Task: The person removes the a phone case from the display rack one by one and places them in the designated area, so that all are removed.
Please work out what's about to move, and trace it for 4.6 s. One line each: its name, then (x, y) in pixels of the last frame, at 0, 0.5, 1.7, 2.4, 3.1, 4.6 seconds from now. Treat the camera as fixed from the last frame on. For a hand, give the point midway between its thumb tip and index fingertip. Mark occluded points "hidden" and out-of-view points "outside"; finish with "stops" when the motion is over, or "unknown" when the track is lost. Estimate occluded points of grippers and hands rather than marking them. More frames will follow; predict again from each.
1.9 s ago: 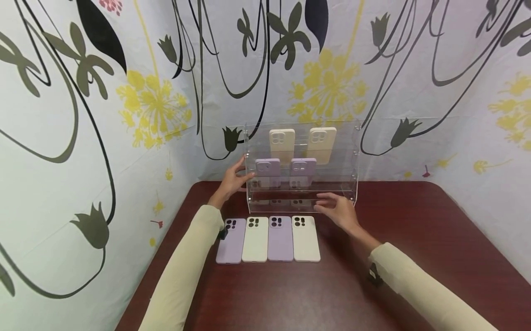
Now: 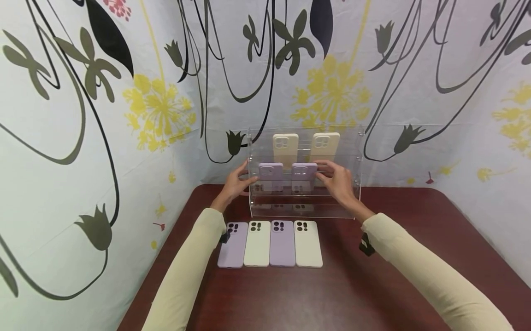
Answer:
purple phone case: (304, 177) (308, 172) (326, 183) (331, 205) (334, 221) (334, 244)
right hand: (319, 168) (326, 163) (345, 169) (348, 189) (350, 203) (346, 225)

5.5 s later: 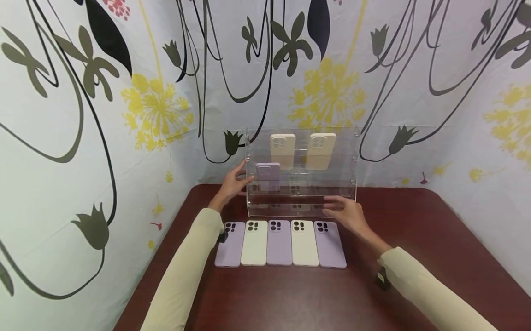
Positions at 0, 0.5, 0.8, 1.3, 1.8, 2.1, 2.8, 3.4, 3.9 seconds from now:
purple phone case: (268, 177) (268, 177) (268, 177) (269, 176) (268, 175) (271, 171) (286, 166) (300, 164) (316, 180)
right hand: (329, 205) (303, 182) (292, 175) (282, 168) (281, 168) (285, 166) (301, 158) (316, 154) (333, 164)

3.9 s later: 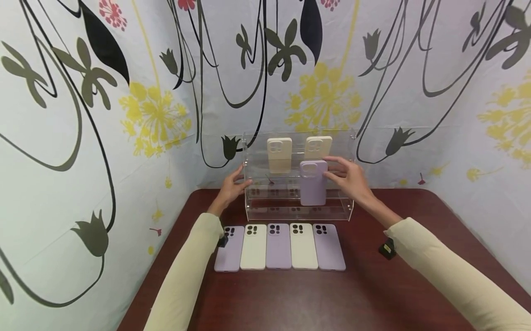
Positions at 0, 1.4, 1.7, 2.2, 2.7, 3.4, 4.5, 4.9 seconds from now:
purple phone case: (313, 183) (354, 226) (355, 233) (356, 242) (355, 247) stops
right hand: (328, 166) (367, 206) (368, 211) (367, 220) (365, 225) (365, 227) (347, 179) (344, 159)

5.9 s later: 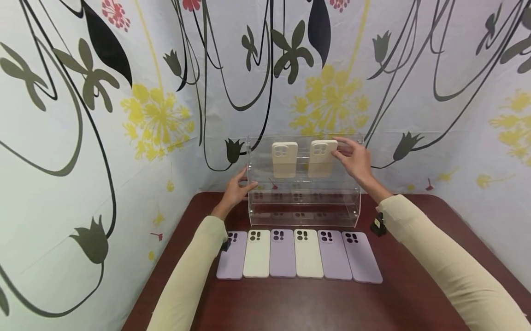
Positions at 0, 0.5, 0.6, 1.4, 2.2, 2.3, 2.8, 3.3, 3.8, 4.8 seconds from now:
cream phone case: (322, 158) (327, 152) (329, 151) (359, 155) (384, 212) (386, 218) (391, 236) (392, 249) (392, 255) (390, 261)
right hand: (338, 145) (344, 139) (347, 137) (378, 136) (398, 192) (399, 198) (402, 214) (402, 225) (399, 231) (392, 223)

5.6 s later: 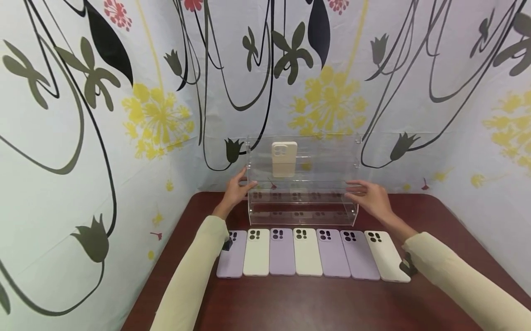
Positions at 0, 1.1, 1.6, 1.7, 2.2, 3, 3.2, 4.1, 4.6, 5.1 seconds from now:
cream phone case: (284, 159) (284, 159) (284, 159) (284, 159) (282, 159) (297, 146) (305, 145) (343, 153) (370, 174) (392, 194)
right hand: (351, 189) (314, 159) (301, 150) (299, 149) (296, 146) (313, 133) (323, 132) (365, 136) (391, 157) (412, 177)

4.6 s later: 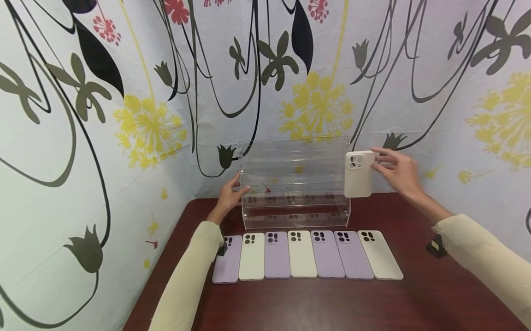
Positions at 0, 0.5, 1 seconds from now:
cream phone case: (358, 174) (380, 193) (399, 216)
right hand: (376, 157) (398, 175) (415, 197)

